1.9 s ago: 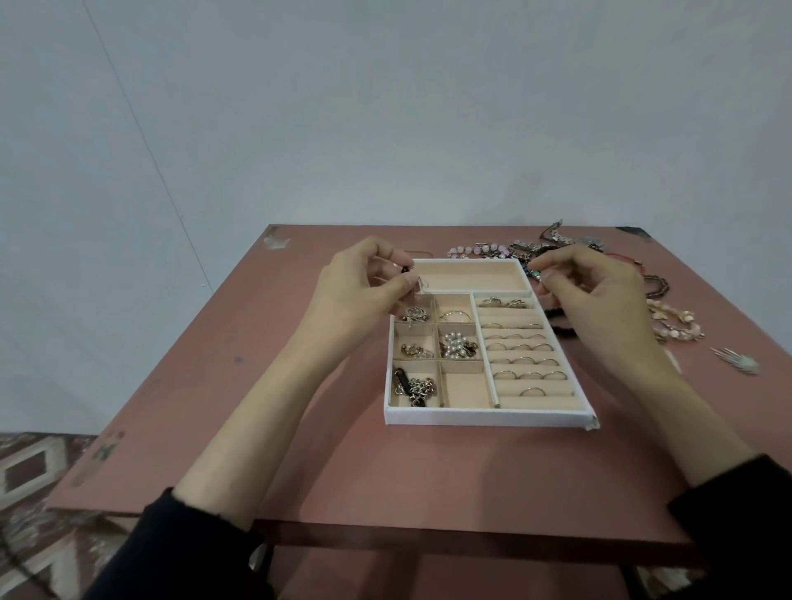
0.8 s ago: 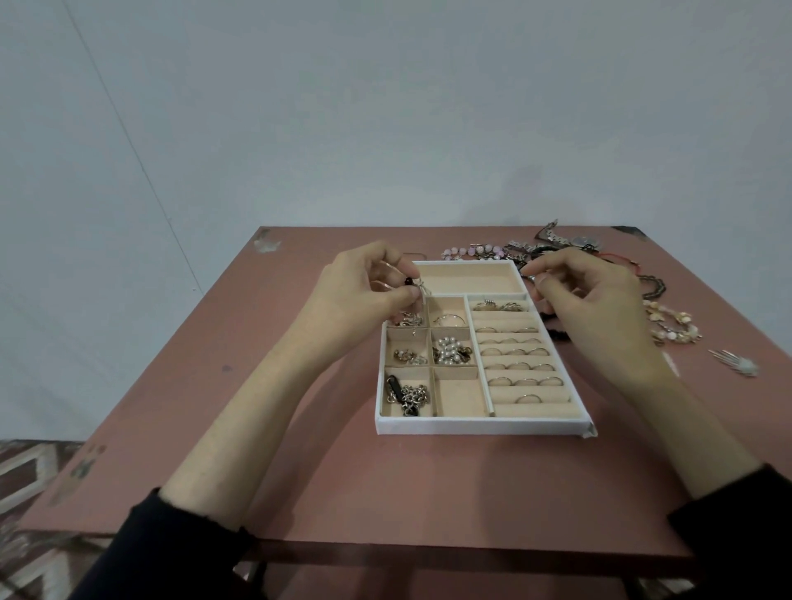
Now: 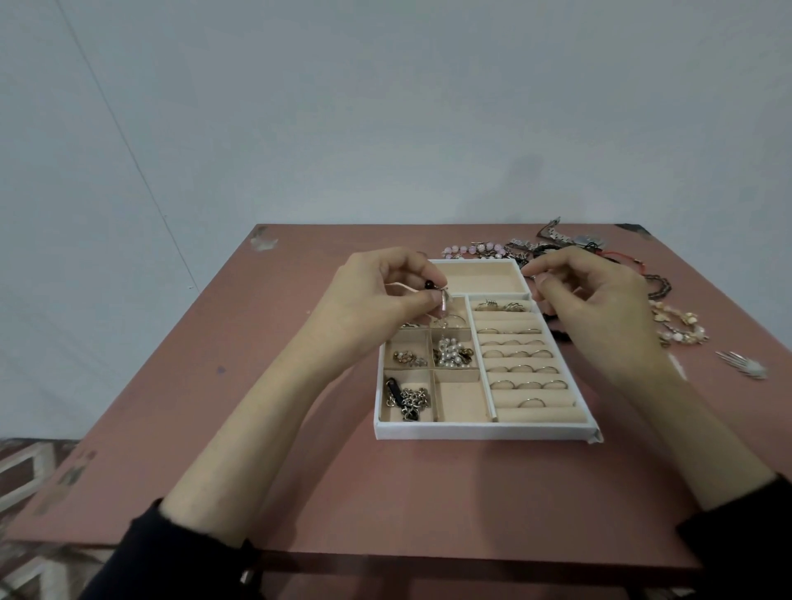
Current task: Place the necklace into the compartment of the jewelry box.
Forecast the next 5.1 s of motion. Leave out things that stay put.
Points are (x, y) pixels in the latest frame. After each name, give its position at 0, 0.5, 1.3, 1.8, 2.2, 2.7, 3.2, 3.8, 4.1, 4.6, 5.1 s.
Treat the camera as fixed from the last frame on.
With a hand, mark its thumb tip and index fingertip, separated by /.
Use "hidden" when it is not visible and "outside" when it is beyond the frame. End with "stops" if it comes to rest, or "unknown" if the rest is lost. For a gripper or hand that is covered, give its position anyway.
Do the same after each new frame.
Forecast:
black bead dangle earring: (434, 289) (448, 329) (455, 344) (459, 353) stops
silver fan-shaped jewelry piece: (744, 364) (744, 364) (744, 364) (746, 359) (723, 358) (710, 356) (724, 326) (707, 322) (700, 313) (681, 323) (677, 361)
gold jewelry piece with white flower: hidden hidden hidden (661, 368) (661, 368) (671, 369) (689, 349) (677, 320) (662, 301) (659, 307) (663, 308)
black bead dangle earring: hidden hidden hidden (747, 380) (747, 380) (747, 380) (747, 380) (747, 380) (699, 346) (762, 370) (762, 370)
left hand: (439, 298)/(444, 288) (455, 333)/(467, 327) (493, 311)/(525, 312) (657, 337)/(679, 339) (654, 346)/(671, 343) (671, 375)/(673, 368) (688, 343)/(684, 343) (678, 323)/(687, 300) (671, 301)/(679, 272) (674, 312)/(683, 297) (678, 297)/(681, 280)
right hand: (542, 278)/(522, 272) (542, 277)/(522, 271) (573, 278)/(558, 272) (726, 363)/(725, 344) (720, 366)/(709, 353) (724, 362)/(694, 343) (725, 332)/(726, 315) (716, 331)/(721, 311) (710, 319)/(709, 298) (690, 330)/(689, 314) (646, 333)/(665, 359)

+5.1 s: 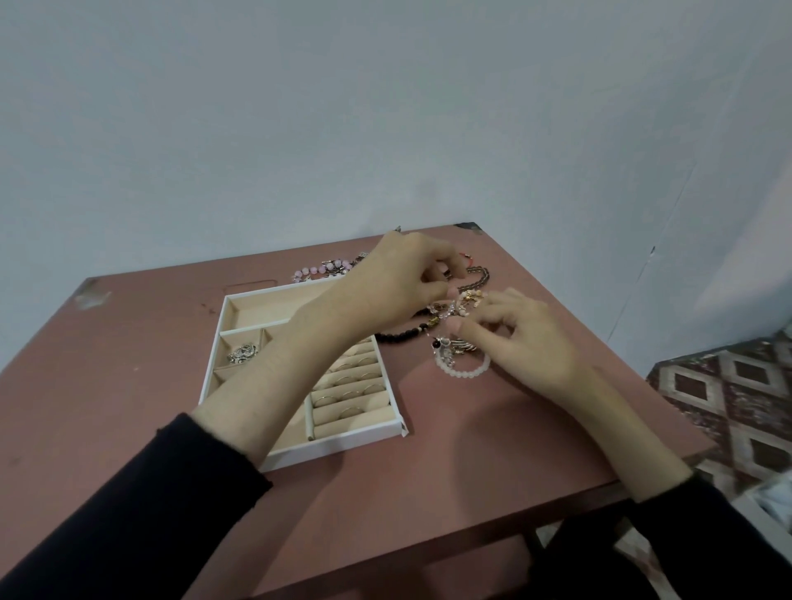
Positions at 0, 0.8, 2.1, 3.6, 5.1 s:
left hand: (459, 289)/(463, 273) (455, 284)/(461, 270) (451, 313)/(448, 270) (453, 309)/(455, 286) (446, 305)/(445, 297)
right hand: (443, 324)/(453, 346) (459, 303)/(451, 313) (457, 313)/(455, 312) (466, 304)/(464, 309) (482, 282)/(473, 283)

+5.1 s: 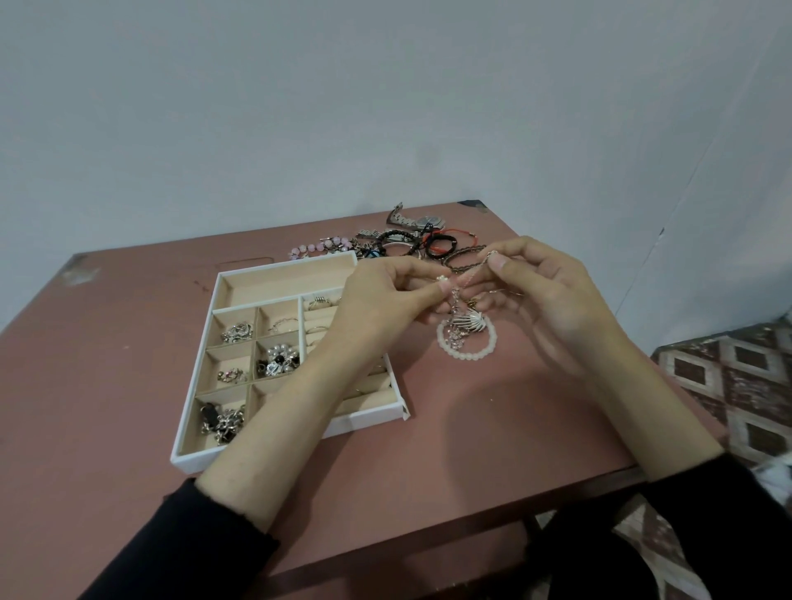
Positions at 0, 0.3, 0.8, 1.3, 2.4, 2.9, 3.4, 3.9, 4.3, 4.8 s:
silver fan-shaped jewelry piece: (469, 322) (469, 322) (469, 322) (469, 322) (365, 293) (263, 306) (272, 405) (286, 415) stops
gold jewelry piece with white flower: (455, 286) (455, 278) (450, 286) (437, 286) (226, 278) (187, 288) (195, 286) (199, 287) (224, 298) (282, 322)
left hand: (451, 284)/(450, 275) (453, 276)/(452, 270) (452, 277)/(457, 272) (438, 274)/(444, 268) (230, 269)/(232, 256) (195, 274)/(194, 263) (198, 273)/(205, 263) (203, 274)/(206, 261) (231, 289)/(227, 272) (292, 312)/(294, 302)
right hand: (489, 259)/(480, 260) (480, 264)/(473, 264) (458, 280)/(448, 254) (474, 301)/(466, 296) (369, 277)/(359, 271) (272, 292)/(263, 294) (264, 385)/(256, 394) (273, 397)/(259, 405) (312, 275)/(303, 278) (359, 243)/(344, 238)

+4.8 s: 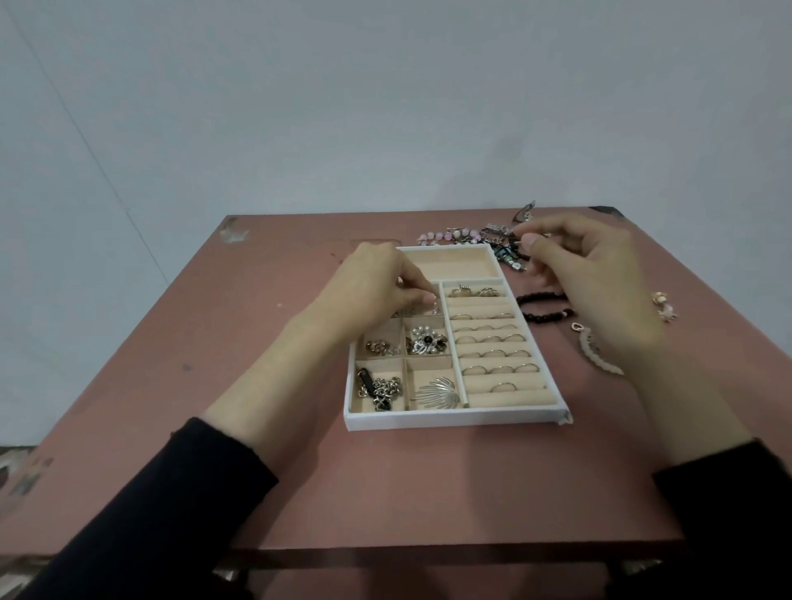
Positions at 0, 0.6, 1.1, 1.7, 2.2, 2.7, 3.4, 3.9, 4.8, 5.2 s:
black bead dangle earring: (602, 349) (602, 349) (609, 339) (629, 265) (594, 259) (567, 245) (380, 247) (368, 242) stops
small crystal earring: (596, 347) (596, 347) (596, 347) (596, 347) (600, 348) (615, 298) (455, 272) (406, 278) (378, 340) (381, 348)
left hand: (437, 296)/(438, 287) (544, 287)/(548, 280) (625, 344)/(613, 334) (651, 255)/(637, 262) (612, 241)/(601, 249) (588, 228)/(579, 237) (384, 241)/(386, 242) (375, 234)/(373, 234) (373, 234)/(375, 235) (379, 239)/(379, 242)
right hand: (527, 236)/(515, 230) (635, 272)/(631, 273) (647, 274)/(640, 274) (632, 319)/(618, 320) (618, 348)/(604, 340) (618, 298)/(626, 293) (456, 266)/(462, 261) (406, 278)/(410, 273) (367, 337)/(376, 337) (421, 254)/(417, 269)

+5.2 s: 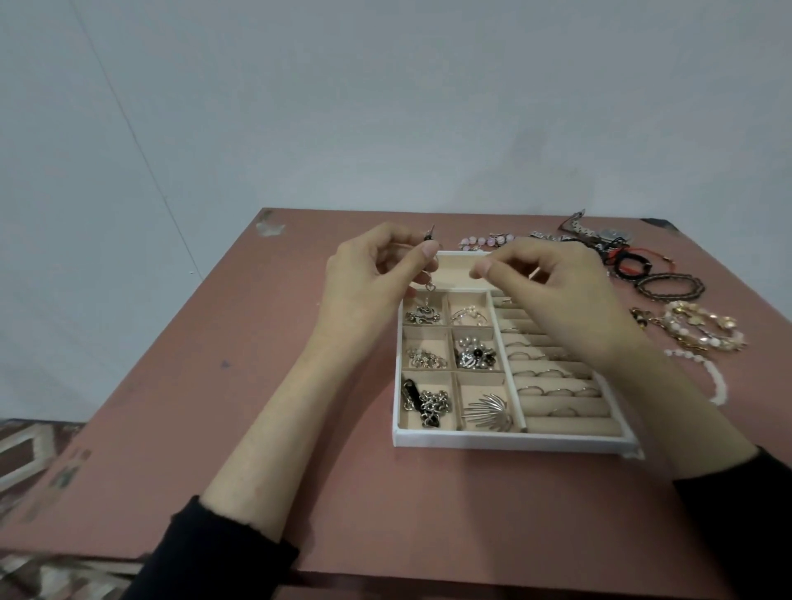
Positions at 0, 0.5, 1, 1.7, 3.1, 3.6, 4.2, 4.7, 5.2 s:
black bead dangle earring: (428, 249) (477, 267) (482, 314) (484, 354) hidden hidden hidden hidden hidden
gold link chain: (674, 333) (674, 333) (674, 333) (674, 333) (671, 324) (788, 224) (789, 238) outside (754, 222)
thin silver chain with leaf ornament: (705, 327) (705, 327) (705, 327) (705, 327) (705, 327) (705, 327) (722, 343) (723, 271) (733, 144)
left hand: (433, 244)/(433, 246) (479, 277)/(481, 273) (489, 320)/(484, 313) (519, 318)/(517, 316) (649, 315)/(651, 317) (673, 308)/(681, 311) (703, 333)/(700, 332) (725, 255)/(712, 264) (705, 122)/(720, 135)
right hand: (477, 262)/(471, 277) (508, 239)/(497, 259) (512, 237)/(501, 257) (539, 237)/(529, 256) (683, 314)/(684, 324) outside outside outside outside

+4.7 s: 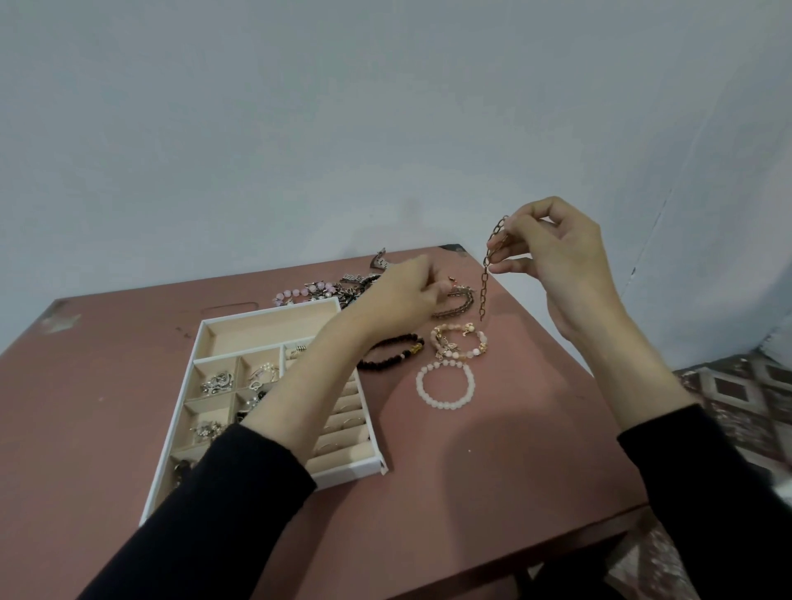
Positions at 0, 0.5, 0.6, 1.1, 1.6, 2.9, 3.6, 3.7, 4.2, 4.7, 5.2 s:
gold link chain: (486, 264) (439, 254) (418, 253) (263, 327) (198, 409) (179, 495) stops
thin silver chain with leaf ornament: (455, 289) (395, 203) (365, 196) (209, 231) (176, 285) (173, 288) (221, 322) (215, 324) (220, 365) (247, 458) (267, 460)
left hand: (448, 278)/(446, 285) (368, 191)/(375, 200) (338, 183)/(348, 193) (178, 234)/(186, 242) (144, 292)/(150, 298) (140, 295)/(148, 304) (183, 337)/(192, 348) (176, 334)/(191, 343) (182, 374)/(198, 386) (215, 437)/(219, 449) (230, 382)/(254, 372)
right hand: (509, 223)/(508, 226) (459, 212)/(456, 213) (436, 211)/(436, 212) (279, 268)/(278, 271) (208, 350)/(207, 358) (188, 428)/(191, 438) (325, 314)/(317, 322) (325, 313)/(318, 322) (327, 316)/(320, 323) stops

